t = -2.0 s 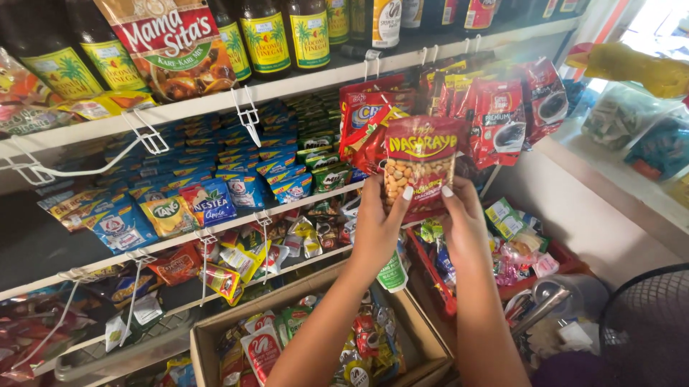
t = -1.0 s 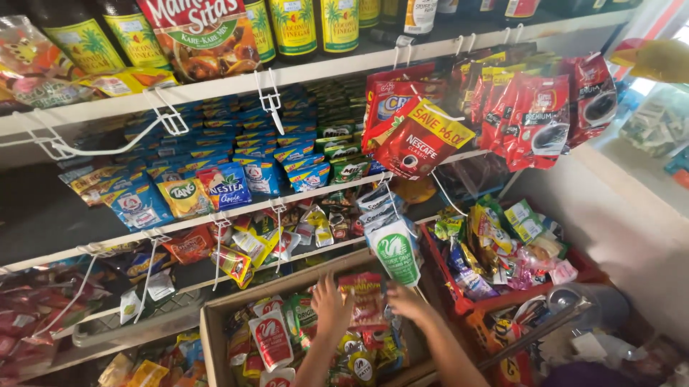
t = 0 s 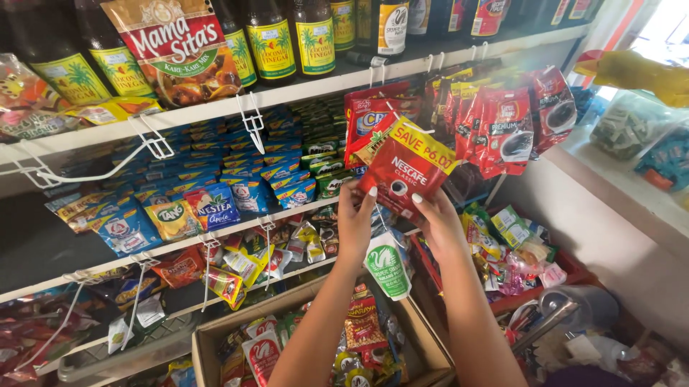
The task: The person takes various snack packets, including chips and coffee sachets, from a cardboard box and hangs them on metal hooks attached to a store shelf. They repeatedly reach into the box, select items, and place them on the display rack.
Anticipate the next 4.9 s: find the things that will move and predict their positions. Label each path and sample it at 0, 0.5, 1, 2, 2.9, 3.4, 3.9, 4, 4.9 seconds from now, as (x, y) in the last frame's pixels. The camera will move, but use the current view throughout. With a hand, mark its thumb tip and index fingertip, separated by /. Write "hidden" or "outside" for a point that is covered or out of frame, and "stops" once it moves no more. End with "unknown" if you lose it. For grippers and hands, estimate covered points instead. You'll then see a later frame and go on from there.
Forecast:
large Nescafe pouch with yellow top: (409, 167) (428, 184) (439, 200) (371, 360) stops
Jolly mushroom pouch: (372, 141) (372, 141) (372, 141) (372, 141) (385, 154) (400, 175) (413, 191) (419, 194) (366, 272)
left hand: (373, 190)/(366, 181) (398, 210)/(385, 203) (400, 229)/(388, 215) (360, 214)/(347, 190) (386, 184)/(370, 172) (404, 192)/(391, 180) (417, 196)/(404, 175) (424, 202)/(409, 179) (351, 279)/(353, 273)
right hand: (416, 198)/(416, 177) (443, 214)/(435, 192) (444, 233)/(441, 201) (410, 187)/(416, 168) (412, 177)/(403, 164) (429, 198)/(420, 185) (447, 202)/(436, 180) (453, 205)/(442, 180) (380, 298)/(377, 283)

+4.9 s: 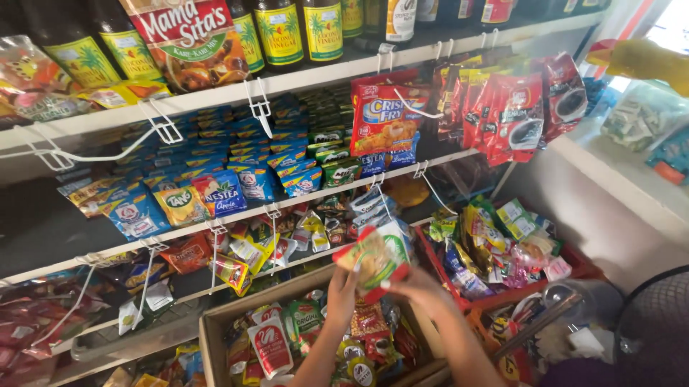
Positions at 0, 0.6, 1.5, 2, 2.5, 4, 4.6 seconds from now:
Jolly mushroom pouch: (375, 261) (347, 363) stops
red Crispy Fry packet: (389, 118) (389, 118) (417, 148) (435, 159) (440, 173) (370, 349) (370, 349)
red Crispy Fry packet: hidden hidden (380, 111) (380, 111) (380, 111) (380, 115) (404, 143)
left hand: (357, 268)/(359, 261) (362, 172)/(337, 138) (385, 174)/(374, 160) (397, 192)/(390, 172) (400, 207)/(396, 192) (364, 147)/(353, 131) (380, 177)/(377, 167)
right hand: (386, 287)/(383, 272) (414, 156)/(431, 130) (443, 174)/(438, 170) (466, 191)/(460, 177) (468, 198)/(470, 176) (408, 145)/(411, 128) (433, 169)/(438, 159)

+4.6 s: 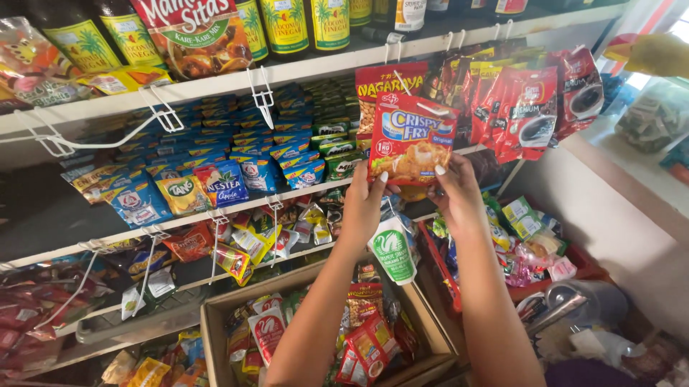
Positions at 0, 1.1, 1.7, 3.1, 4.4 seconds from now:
red Crispy Fry packet: (411, 140) (350, 267) (342, 303) stops
red Nagaraya cracker nut packet: (385, 90) (385, 90) (385, 90) (395, 251) (389, 331)
left hand: (385, 174)/(383, 164) (330, 286)/(326, 285) (362, 145)/(336, 110) (383, 262)/(373, 241) (521, 162)/(507, 118)
right hand: (439, 167)/(444, 157) (389, 274)/(387, 256) (407, 130)/(422, 101) (411, 255)/(409, 232) (541, 162)/(560, 139)

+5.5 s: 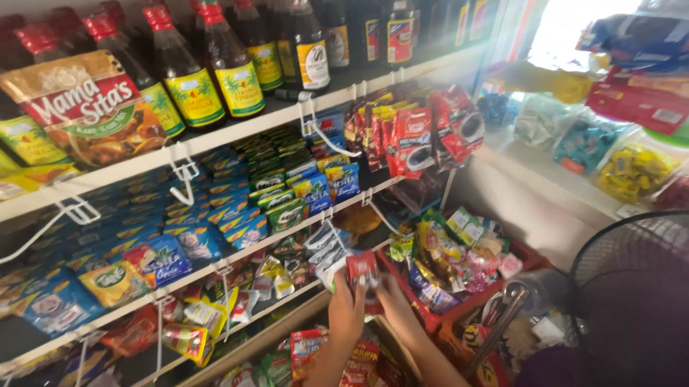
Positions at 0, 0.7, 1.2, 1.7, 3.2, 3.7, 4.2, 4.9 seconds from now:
left hand: (360, 283)/(348, 267) (364, 236)/(349, 206) (396, 174)/(383, 161) (401, 176)/(391, 150) (378, 244)/(364, 215) (455, 172)/(427, 134) (470, 176)/(448, 128) (452, 191)/(433, 145)
right hand: (377, 284)/(371, 275) (414, 226)/(417, 211) (419, 179)/(424, 167) (423, 181)/(432, 159) (441, 215)/(447, 198) (473, 142)/(487, 122) (474, 140)/(483, 122) (469, 164)/(485, 142)

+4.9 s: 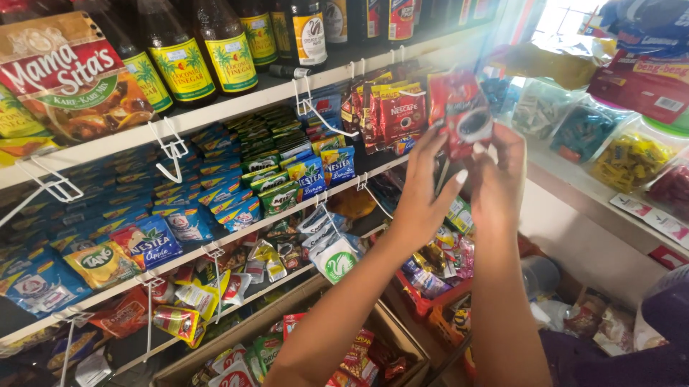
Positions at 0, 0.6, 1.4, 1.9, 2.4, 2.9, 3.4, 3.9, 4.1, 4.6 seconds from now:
red Great Taste Premium coffee sachet: (462, 113) (373, 256) hidden hidden hidden hidden hidden hidden hidden hidden
yellow Blend 45 coffee sachet: hidden (442, 110) (442, 110) (448, 113) (457, 110) (469, 100) (457, 129) (351, 319) (343, 373) hidden
left hand: (460, 180)/(442, 132) (368, 269)/(363, 262) (409, 202)/(398, 165) (451, 171)/(432, 135) (460, 170)/(440, 129) (470, 167)/(450, 122) (451, 185)/(425, 140) (347, 334)/(335, 316) (335, 330)/(322, 307) (397, 190)/(372, 146)
right hand: (476, 153)/(493, 130) (388, 282)/(386, 258) (465, 165)/(477, 146) (465, 145)/(464, 129) (480, 139)/(479, 123) (497, 130)/(491, 114) (475, 174)/(477, 150) (379, 333)/(371, 324) (387, 319)/(381, 297) (434, 164)/(448, 130)

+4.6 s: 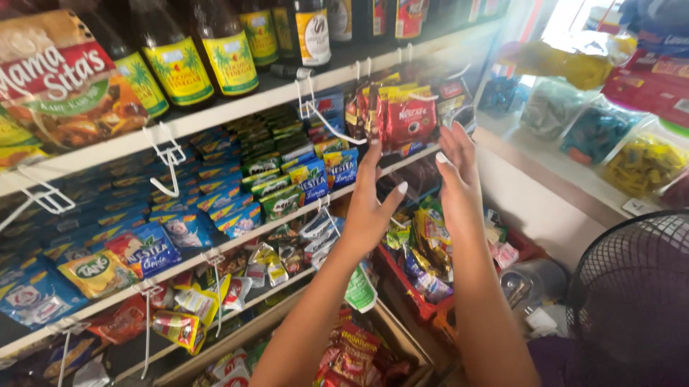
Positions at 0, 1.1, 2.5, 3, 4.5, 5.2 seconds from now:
small red Nescafe Classic sachet: (411, 118) (429, 117) hidden hidden hidden hidden
small red Nescafe Classic sachet: hidden (397, 111) (397, 111) (397, 111) (427, 111) (445, 118)
left hand: (402, 189)/(377, 144) (424, 180)/(395, 122) (341, 329)/(320, 297) (396, 205)/(376, 160) (430, 162)/(399, 111) (438, 179)/(413, 118)
right hand: (440, 162)/(455, 127) (444, 159)/(463, 118) (361, 327)/(351, 302) (421, 168)/(427, 134) (447, 131)/(447, 125) (466, 145)/(465, 136)

